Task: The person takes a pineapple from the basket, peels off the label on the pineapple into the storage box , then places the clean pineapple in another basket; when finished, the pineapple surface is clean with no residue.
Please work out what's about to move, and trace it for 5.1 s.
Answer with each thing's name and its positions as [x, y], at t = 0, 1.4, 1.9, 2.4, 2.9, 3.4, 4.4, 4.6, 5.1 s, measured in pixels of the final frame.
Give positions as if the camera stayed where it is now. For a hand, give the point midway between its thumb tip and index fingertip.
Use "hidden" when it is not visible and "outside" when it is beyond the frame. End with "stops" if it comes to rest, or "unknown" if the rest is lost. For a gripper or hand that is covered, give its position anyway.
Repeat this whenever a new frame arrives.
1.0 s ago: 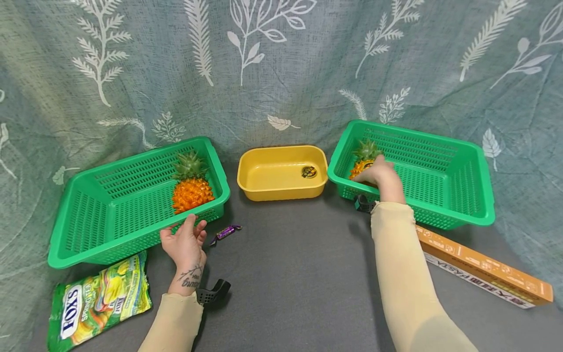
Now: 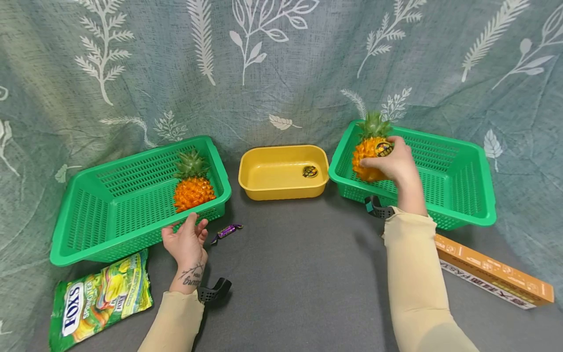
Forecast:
yellow-orange pineapple: [371, 153] [290, 236] [289, 245] [290, 247] [290, 248] [291, 247] [287, 228] [286, 226] [287, 223]
round label sticker: [384, 149] [312, 229] [308, 235] [309, 236] [309, 238] [310, 235] [305, 218] [305, 215] [304, 212]
left hand: [179, 211] [180, 211] [180, 211] [197, 216] [243, 228] [251, 243] [239, 227] [236, 224] [234, 222]
right hand: [361, 149] [291, 234] [291, 241] [292, 243] [293, 244] [296, 237] [298, 221] [298, 218] [295, 211]

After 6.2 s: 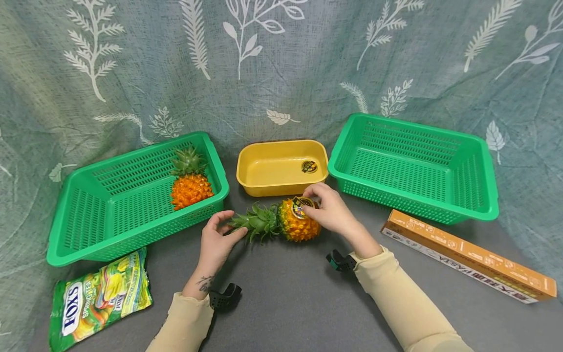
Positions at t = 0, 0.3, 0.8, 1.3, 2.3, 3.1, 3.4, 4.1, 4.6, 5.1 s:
round label sticker: [303, 207] [304, 204] [296, 176] [278, 147] [290, 181] stops
left hand: [231, 220] [231, 220] [231, 219] [231, 220] [231, 220] [232, 220] [232, 220] [233, 219] [240, 210] [297, 202]
right hand: [293, 202] [296, 203] [292, 181] [273, 156] [282, 140] [327, 178] [329, 185] [343, 181] stops

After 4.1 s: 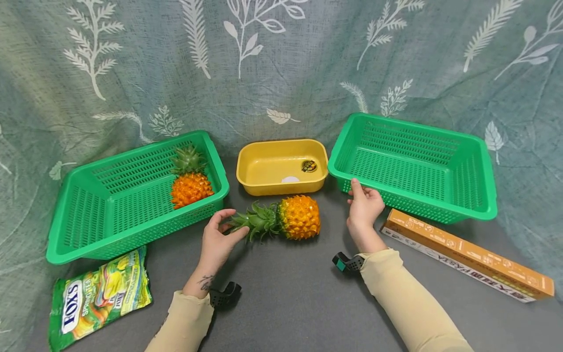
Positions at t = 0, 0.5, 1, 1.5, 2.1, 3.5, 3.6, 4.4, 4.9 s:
yellow-orange pineapple: [285, 218] [285, 218] [287, 220] [285, 219] [286, 245] [282, 244] [282, 244] [280, 244] [272, 247]
left hand: [233, 218] [241, 208] [298, 201] [305, 213] [299, 250] [269, 236] [271, 240] [269, 242] [257, 245]

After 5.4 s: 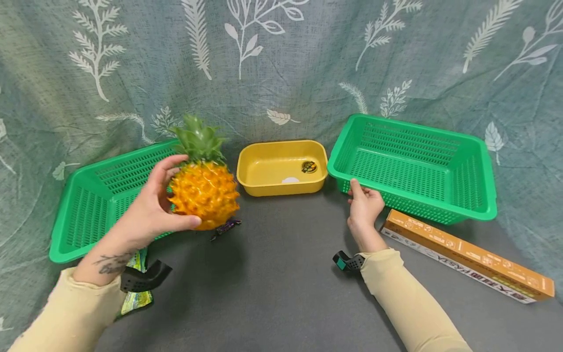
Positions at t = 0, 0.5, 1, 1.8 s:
yellow-orange pineapple: [202, 183] [137, 173] [134, 188] [145, 203]
left hand: [187, 187] [130, 166] [128, 181] [150, 173]

